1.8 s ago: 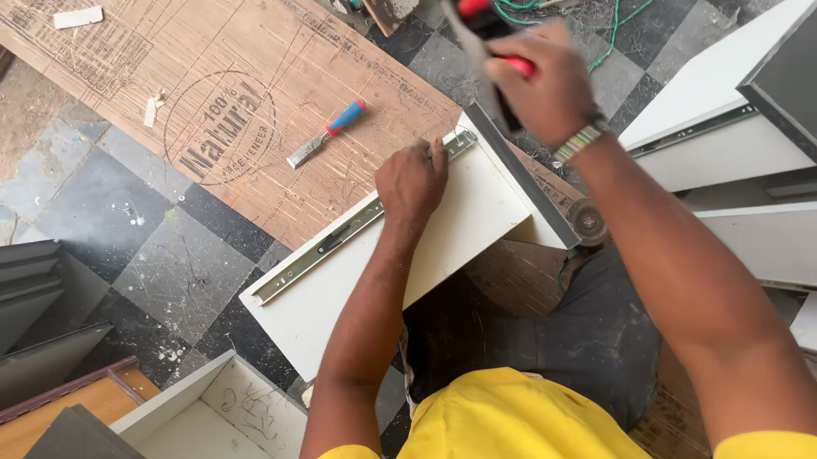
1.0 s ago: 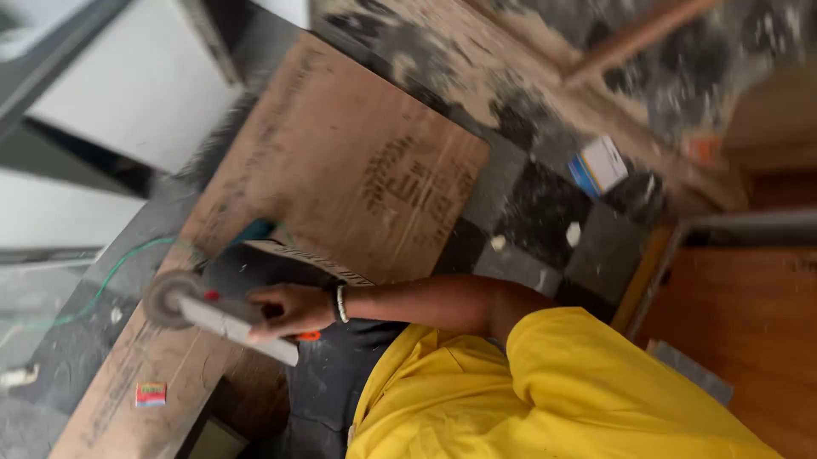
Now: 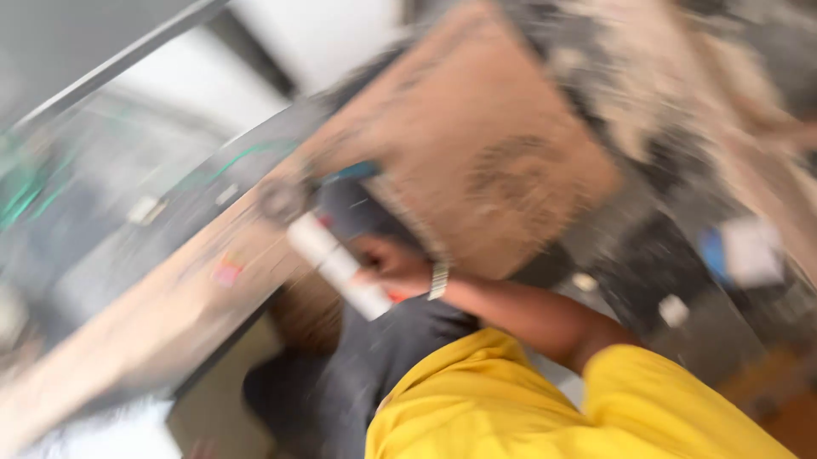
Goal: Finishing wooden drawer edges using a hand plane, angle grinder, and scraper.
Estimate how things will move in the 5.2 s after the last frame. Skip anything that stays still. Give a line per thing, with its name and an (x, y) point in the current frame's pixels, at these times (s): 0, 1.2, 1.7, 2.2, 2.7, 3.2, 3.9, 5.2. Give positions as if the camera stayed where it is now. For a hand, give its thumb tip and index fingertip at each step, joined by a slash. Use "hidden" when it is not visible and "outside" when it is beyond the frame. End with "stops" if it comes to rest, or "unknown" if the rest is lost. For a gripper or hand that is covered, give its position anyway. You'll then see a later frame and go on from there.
red and black hand plane: (342, 265) (364, 250) (303, 296) (165, 377) (169, 365) (96, 384) (370, 248) (154, 384)
white drawer with grey front and metal slide rail: (204, 408) outside outside outside outside outside outside outside
left hand: (211, 422)/(159, 418) (209, 356)/(192, 367) (124, 427)/(113, 435) (86, 434)/(95, 449) (94, 427)/(102, 441) (93, 431)/(100, 445) (231, 363)/(181, 374) (168, 418)/(115, 416)
right hand: (356, 280)/(344, 257) (379, 252)/(364, 243) (310, 300)/(306, 281) (196, 388)/(175, 375) (200, 377)/(175, 366) (138, 389)/(119, 378) (375, 232)/(367, 238) (187, 396)/(176, 379)

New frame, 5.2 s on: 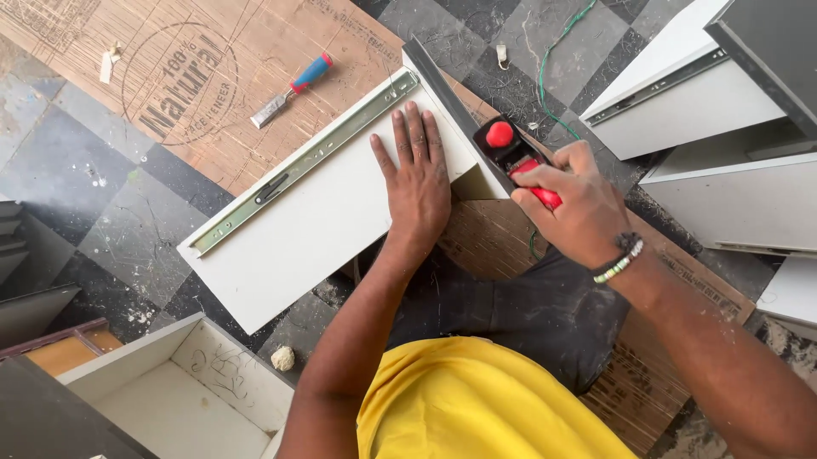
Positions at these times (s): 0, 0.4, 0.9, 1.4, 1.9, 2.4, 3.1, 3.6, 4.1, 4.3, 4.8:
red and black hand plane: (517, 161) (480, 92) (665, 254) (637, 319) (612, 322) hidden hidden hidden hidden hidden hidden
white drawer with grey front and metal slide rail: (342, 194) (343, 190) (366, 204) (400, 206) (378, 196) (361, 192) (355, 193) (342, 185) (335, 181) (328, 194) (310, 201)
left hand: (428, 163)/(423, 113) (426, 159)/(417, 107) (527, 193)/(495, 124) (542, 153)/(506, 105) (441, 55)/(415, 50) (420, 47)/(405, 45) (426, 41)/(403, 58) (428, 32)/(412, 25) (428, 37)/(391, 24) (422, 36)/(387, 38) (449, 69)/(407, 95)
right hand: (518, 200)/(528, 180) (481, 131)/(490, 110) (709, 267)/(664, 252) (635, 306)/(627, 310) (596, 319)/(611, 329) (572, 223)/(578, 183) (530, 167)/(532, 155) (465, 128)/(485, 92) (462, 115)/(484, 72) (491, 77)/(476, 87) (419, 29)/(409, 49)

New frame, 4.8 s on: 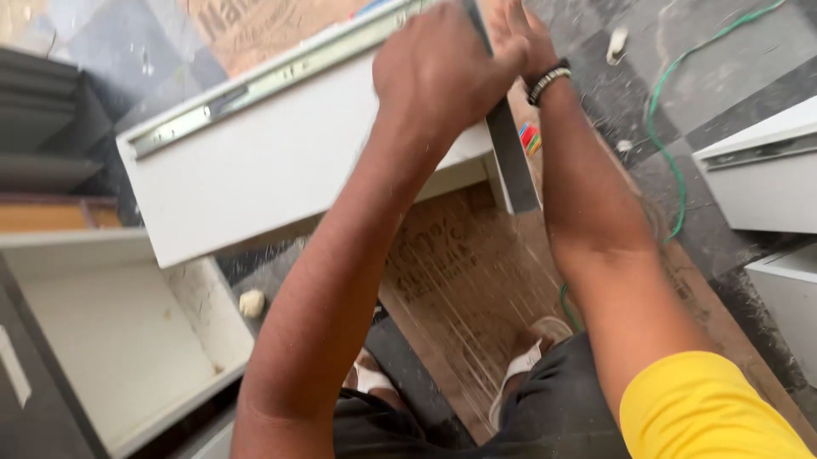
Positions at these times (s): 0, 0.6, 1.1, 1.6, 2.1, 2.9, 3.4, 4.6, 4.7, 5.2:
white drawer with grey front and metal slide rail: (319, 147) (347, 233) (363, 287) (363, 316) (336, 325) (323, 283) (369, 136) (390, 140) (384, 158) (384, 158)
left hand: (519, 50)/(457, 66) (524, 234)/(476, 228) (537, 426)/(486, 394) (226, 403)/(302, 390) (199, 421)/(261, 381) (184, 366)/(250, 316) (245, 186)/(286, 176) (264, 149)/(276, 145) (283, 144)/(250, 141) (370, 259)/(363, 258)
right hand: (524, 8)/(505, 28) (491, 66)/(484, 104) (503, 132)/(493, 167) (512, 110)/(495, 149) (493, 118)/(490, 144) (536, 71)/(532, 86) outside/(641, 17) (623, 52)/(618, 76) (603, 67)/(605, 67) (485, 194)/(488, 187)

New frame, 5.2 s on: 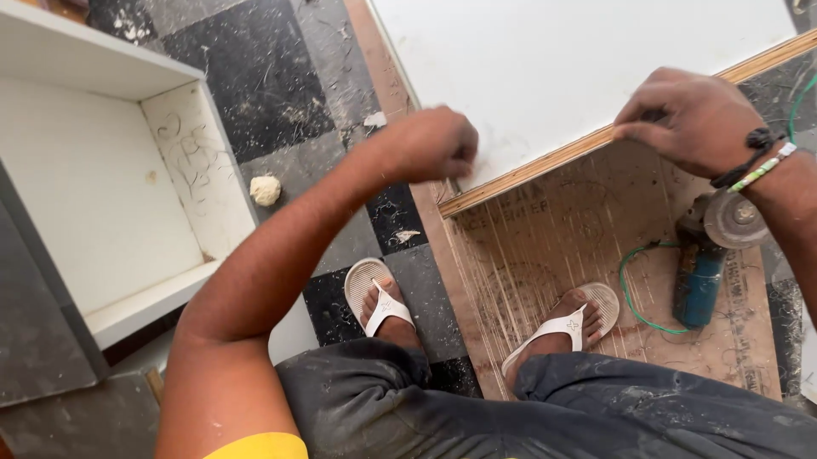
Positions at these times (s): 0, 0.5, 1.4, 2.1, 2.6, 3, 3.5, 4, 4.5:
white drawer with grey front and metal slide rail: (562, 64) (562, 64) outside (594, 4) (477, 193) stops
teal angle grinder with sanding disc: (709, 252) (709, 252) (711, 271) (739, 242) (685, 223) (655, 233) (604, 256) (565, 236) (552, 243)
left hand: (465, 172)/(457, 169) (400, 191)/(390, 152) (454, 230)/(451, 212) (453, 205)/(435, 196) (684, 341)/(645, 261) (667, 363)/(642, 280) (687, 357)/(627, 270) (706, 349)/(677, 279) (694, 343)/(668, 267)
right hand: (620, 135)/(624, 127) (745, 186)/(751, 185) (672, 267)/(688, 257) (709, 251)/(718, 217) (668, 241)/(691, 186) (637, 278)/(653, 245) (593, 305)/(633, 227) (552, 288)/(600, 211) (538, 291)/(594, 210)

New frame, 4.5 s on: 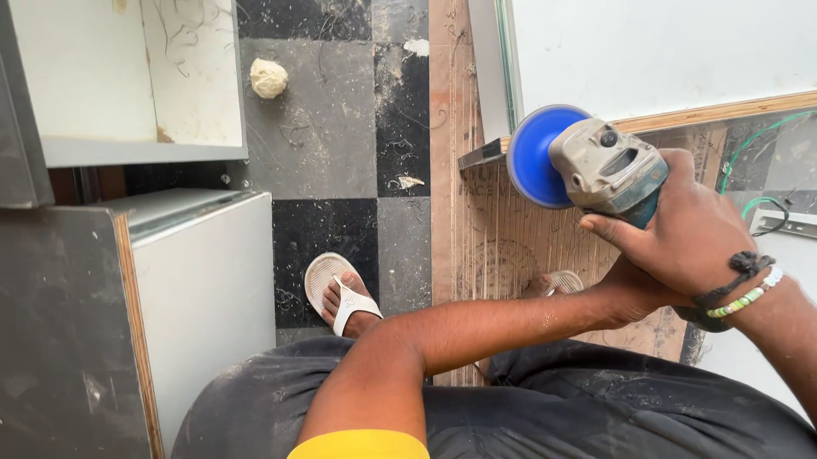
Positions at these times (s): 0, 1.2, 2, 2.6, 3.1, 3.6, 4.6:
teal angle grinder with sanding disc: (619, 185) (623, 190) (645, 181) (611, 184) (617, 183) (624, 183) (681, 191)
left hand: (718, 295)/(698, 235) (713, 297)/(702, 254) (719, 290)/(713, 249) (695, 291)/(689, 255) (686, 288)/(683, 259) (705, 296)/(703, 268) (728, 313)/(734, 290)
right hand: (593, 227)/(666, 163) (596, 232)/(672, 160) (615, 220)/(689, 162) (588, 227)/(653, 153) (593, 226)/(665, 155) (599, 223)/(677, 155) (652, 226)/(744, 173)

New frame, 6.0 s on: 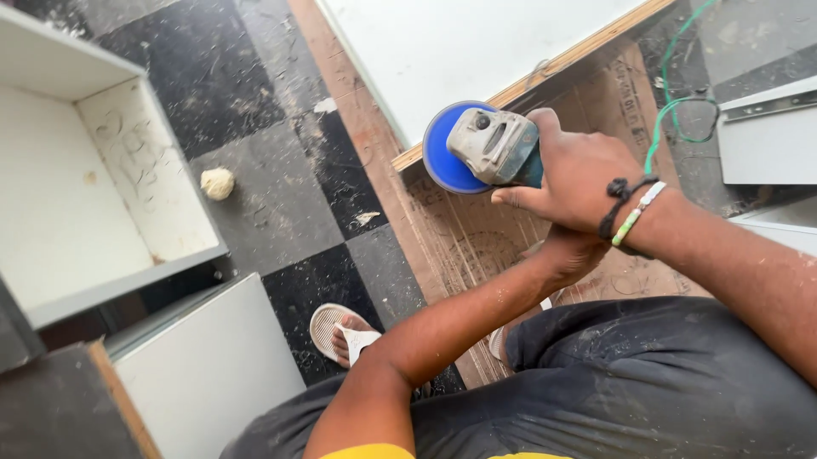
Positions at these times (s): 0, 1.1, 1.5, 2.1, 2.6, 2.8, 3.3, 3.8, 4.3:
teal angle grinder with sanding disc: (506, 156) (647, 95) (696, 60) (559, 110) (648, 94) (691, 86) (759, 68) (584, 112) (663, 74)
left hand: (625, 229)/(626, 202) (713, 199)/(724, 174) (742, 158)/(754, 150) (681, 212)/(689, 180) (717, 208)/(722, 187) (744, 204)/(744, 188) (788, 173)/(798, 160) (690, 210)/(698, 185) (727, 188)/(727, 168)
right hand: (501, 198)/(544, 120) (622, 131)/(707, 69) (665, 85)/(767, 35) (572, 155)/(622, 81) (632, 129)/(715, 85) (670, 119)/(771, 65) (728, 86)/outside (605, 149)/(653, 85) (647, 112)/(734, 61)

